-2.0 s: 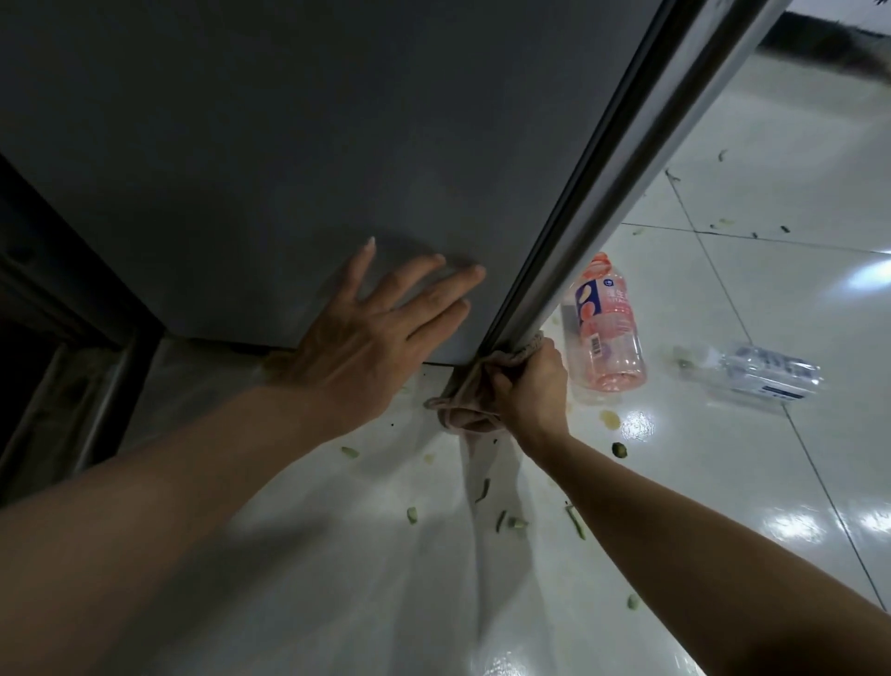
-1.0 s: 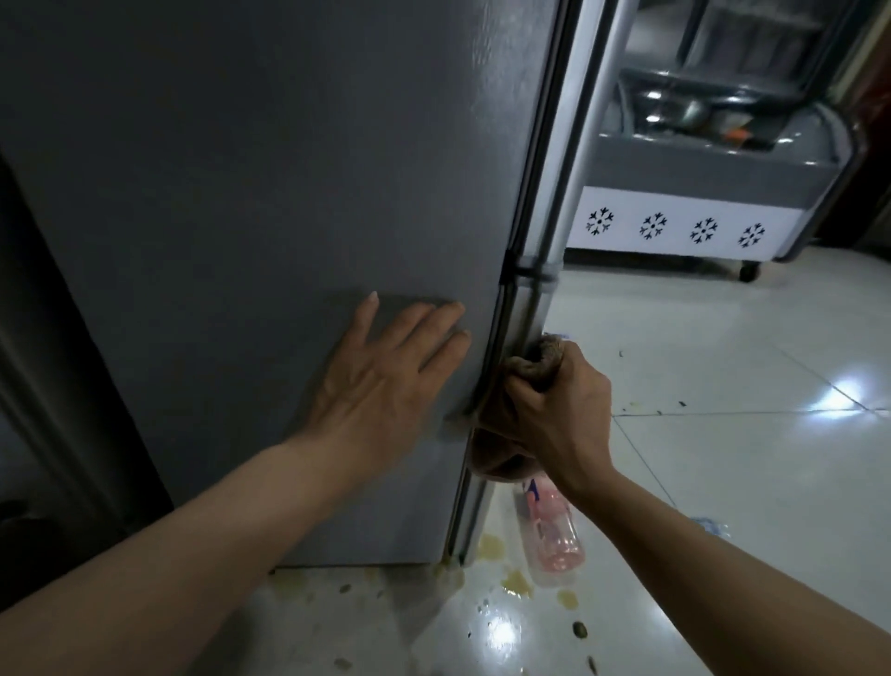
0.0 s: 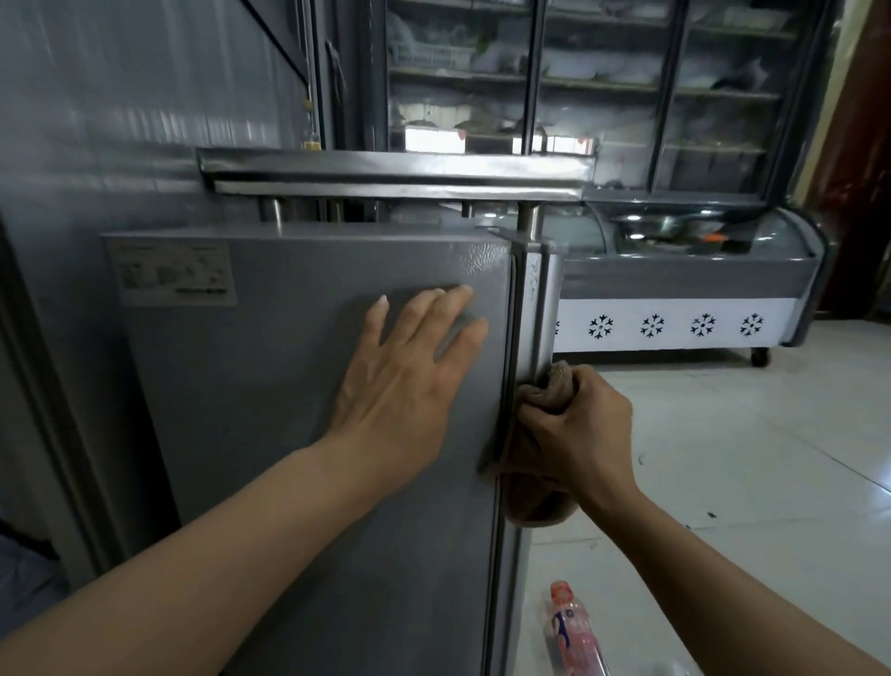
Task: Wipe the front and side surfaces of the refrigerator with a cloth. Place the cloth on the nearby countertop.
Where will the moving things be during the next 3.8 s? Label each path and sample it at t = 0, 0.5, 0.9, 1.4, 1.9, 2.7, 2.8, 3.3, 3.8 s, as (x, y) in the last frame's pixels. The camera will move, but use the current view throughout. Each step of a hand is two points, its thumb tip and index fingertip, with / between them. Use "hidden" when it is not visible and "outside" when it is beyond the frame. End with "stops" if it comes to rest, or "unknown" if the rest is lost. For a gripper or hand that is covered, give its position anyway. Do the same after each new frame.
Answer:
brown cloth: (533, 453) (557, 324) (553, 298) (575, 176) outside outside outside (547, 21) outside
left hand: (423, 400)/(469, 322) (459, 301)/(458, 243) (455, 284)/(455, 255) (438, 282)/(462, 252) (511, 124)/(489, 134) (486, 14)/(467, 25) (496, 27)/(471, 36) (511, 69)/(484, 75) outside
right hand: (520, 387)/(547, 389) (543, 265)/(565, 245) (539, 248)/(557, 244) (554, 217)/(567, 225) (662, 58)/(630, 75) (562, 29)/(562, 36) (550, 41)/(548, 47) (528, 97)/(518, 105) (525, 25)/(491, 57)

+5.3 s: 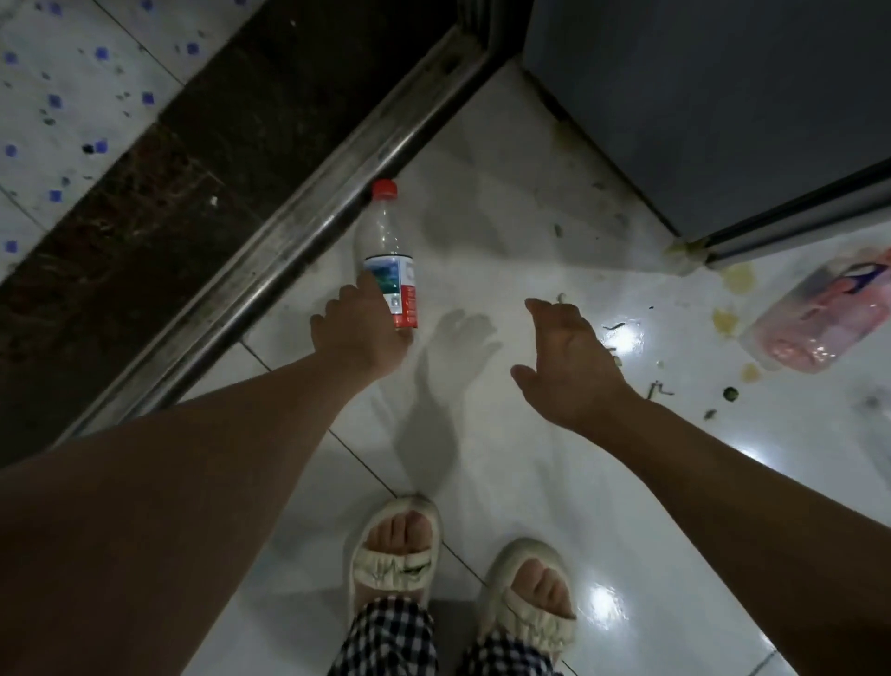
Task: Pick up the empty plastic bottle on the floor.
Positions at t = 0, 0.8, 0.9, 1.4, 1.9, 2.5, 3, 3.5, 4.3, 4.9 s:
red-capped water bottle: (390, 272) (639, 371) (711, 420) outside outside outside outside outside outside outside
left hand: (410, 327)/(365, 277) (577, 408)/(536, 336) (613, 446)/(580, 366) (846, 533)/(799, 429) outside outside outside outside outside outside
right hand: (511, 363)/(531, 294) (729, 481)/(779, 425) (794, 520)/(853, 467) outside outside outside outside outside outside outside

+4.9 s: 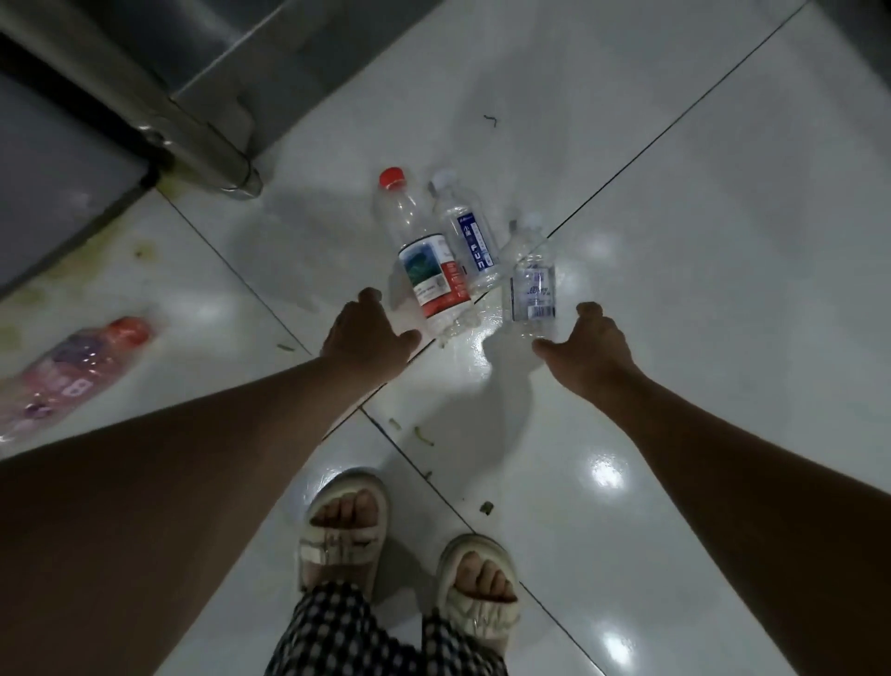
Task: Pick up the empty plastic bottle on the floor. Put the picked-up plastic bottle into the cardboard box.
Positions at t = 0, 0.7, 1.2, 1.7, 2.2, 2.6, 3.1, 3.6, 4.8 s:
pink plastic bottle: (67, 376) (67, 376) (67, 376) (103, 379) (280, 361) (331, 327) (363, 284) (380, 273) hidden
clear bottle with white cap and blue label: (533, 287) (533, 287) (533, 287) (533, 287) (533, 287) (533, 287) (533, 280) (556, 295) hidden
left hand: (420, 328)/(379, 292) (2, 548)/outside outside (98, 425)/(53, 388) (281, 413)/(235, 361) (338, 378)/(286, 332) (370, 334)/(330, 288) (380, 342)/(328, 277) unknown
right hand: (536, 340)/(577, 311) (226, 510)/(252, 434) (139, 489)/(148, 433) (227, 452)/(233, 395) (409, 436)/(440, 380) (441, 368)/(484, 323) (509, 319)/(557, 289) (540, 351)/(606, 298) unknown

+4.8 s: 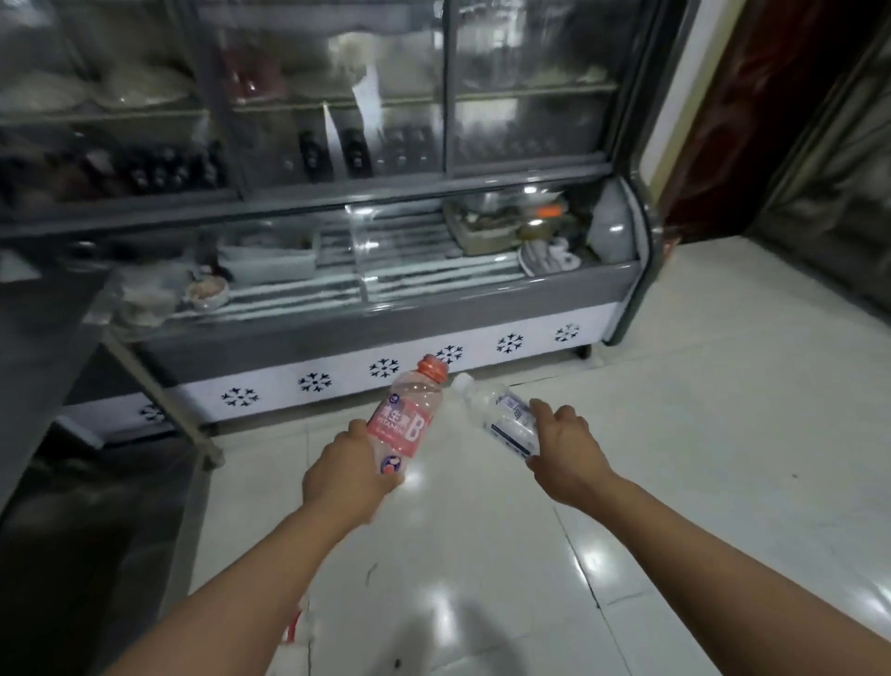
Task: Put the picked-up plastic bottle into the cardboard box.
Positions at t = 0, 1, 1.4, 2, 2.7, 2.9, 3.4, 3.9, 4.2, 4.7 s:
pink plastic bottle: (402, 422) (863, 241) outside outside (859, 119) (842, 114) (790, 116) (741, 114) (739, 121) (718, 155)
clear bottle with white cap and blue label: (504, 417) outside outside outside outside (879, 107) (806, 107) (740, 106) (712, 119) (689, 154)
left hand: (403, 469)/(369, 436) (882, 265)/(846, 237) outside/(887, 188) outside (870, 124)/(861, 122) (853, 121)/(844, 119) (797, 123)/(784, 124) (747, 122)/(732, 128) (738, 129)/(729, 138) (720, 156)/(717, 169)
right hand: (529, 452)/(534, 399) outside outside outside outside outside (837, 101)/(827, 94) (763, 99)/(751, 94) (732, 112)/(717, 110) (707, 145)/(695, 146)

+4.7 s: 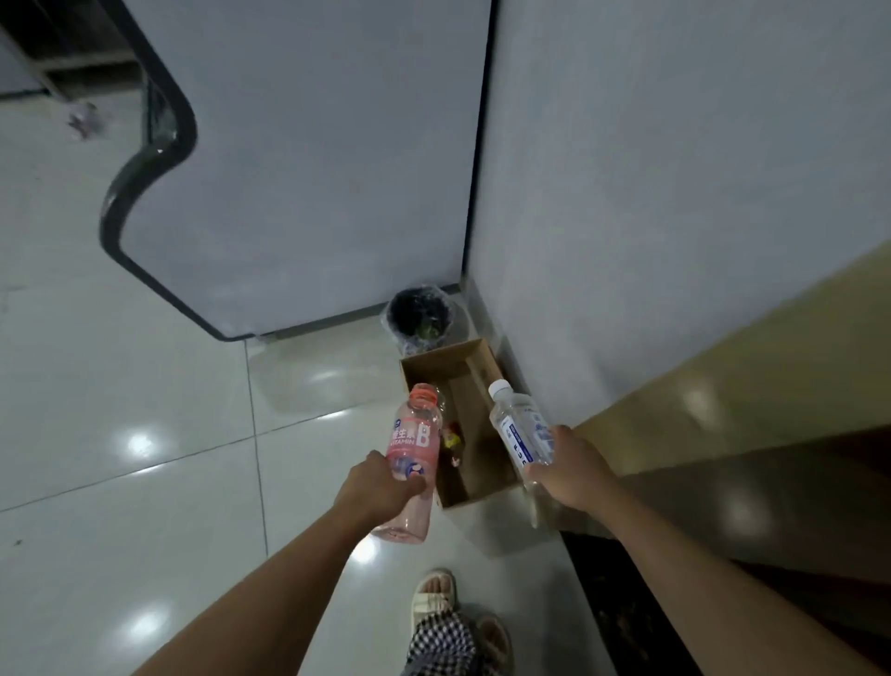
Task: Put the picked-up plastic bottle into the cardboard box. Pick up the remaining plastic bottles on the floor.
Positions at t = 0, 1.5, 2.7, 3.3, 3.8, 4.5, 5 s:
pink plastic bottle: (412, 454) (466, 436) (478, 481) hidden hidden hidden hidden
clear bottle with white cap and blue label: (522, 429) (482, 449) (507, 475) hidden hidden hidden hidden
left hand: (426, 477)/(392, 466) (459, 433)/(440, 431) (363, 378)/(337, 350) outside outside outside outside
right hand: (520, 467)/(539, 439) (478, 456)/(493, 430) (431, 418)/(414, 358) (53, 465)/(47, 368) outside outside outside

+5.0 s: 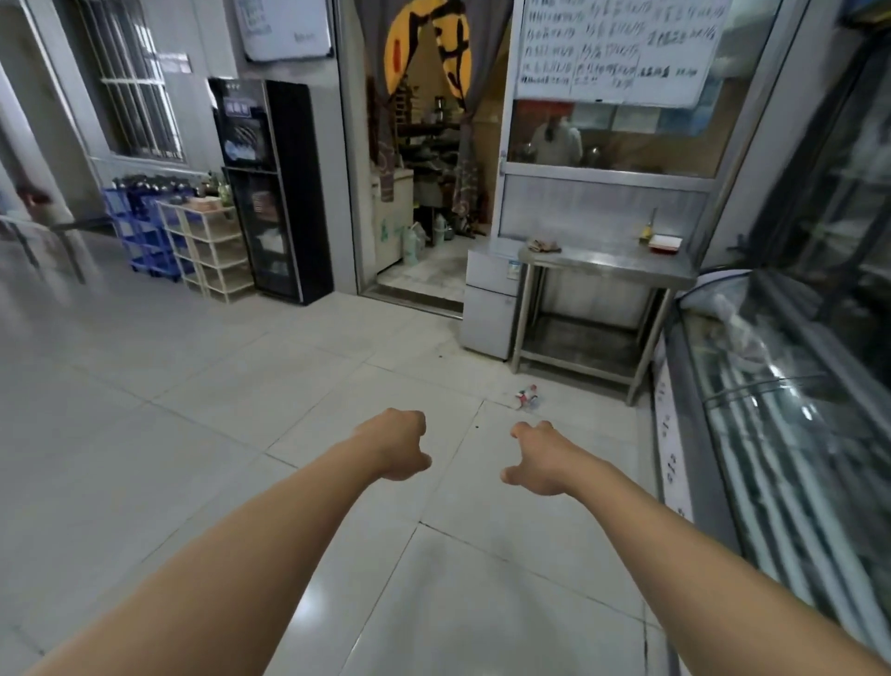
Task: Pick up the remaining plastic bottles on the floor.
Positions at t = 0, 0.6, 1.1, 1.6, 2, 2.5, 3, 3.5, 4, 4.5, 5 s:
red-capped water bottle: (523, 397) (523, 397) (523, 397) (523, 397) (523, 397) (523, 397) (524, 396) (524, 401) (522, 377) (531, 318) (552, 279)
clear bottle with white cap and blue label: (533, 399) (533, 399) (533, 399) (533, 399) (533, 399) (533, 399) (533, 399) (535, 400) (533, 382) (545, 317) (557, 272)
left hand: (428, 454)/(419, 427) (468, 320)/(464, 312) (487, 284)/(484, 282) (509, 278)/(509, 278) (521, 294)/(519, 295) (524, 345)/(523, 345) (523, 395)/(518, 391) (523, 401)/(519, 396) (519, 374)/(515, 369) (529, 310)/(523, 308) (538, 273)/(542, 265)
right hand: (499, 469)/(513, 429) (507, 331)/(522, 319) (516, 291)/(524, 286) (532, 285)/(544, 286) (539, 306)/(550, 309) (532, 349)/(542, 352) (531, 392)/(541, 397) (528, 400)/(536, 407) (527, 382)/(538, 389) (540, 318)/(553, 322) (550, 276)/(566, 275)

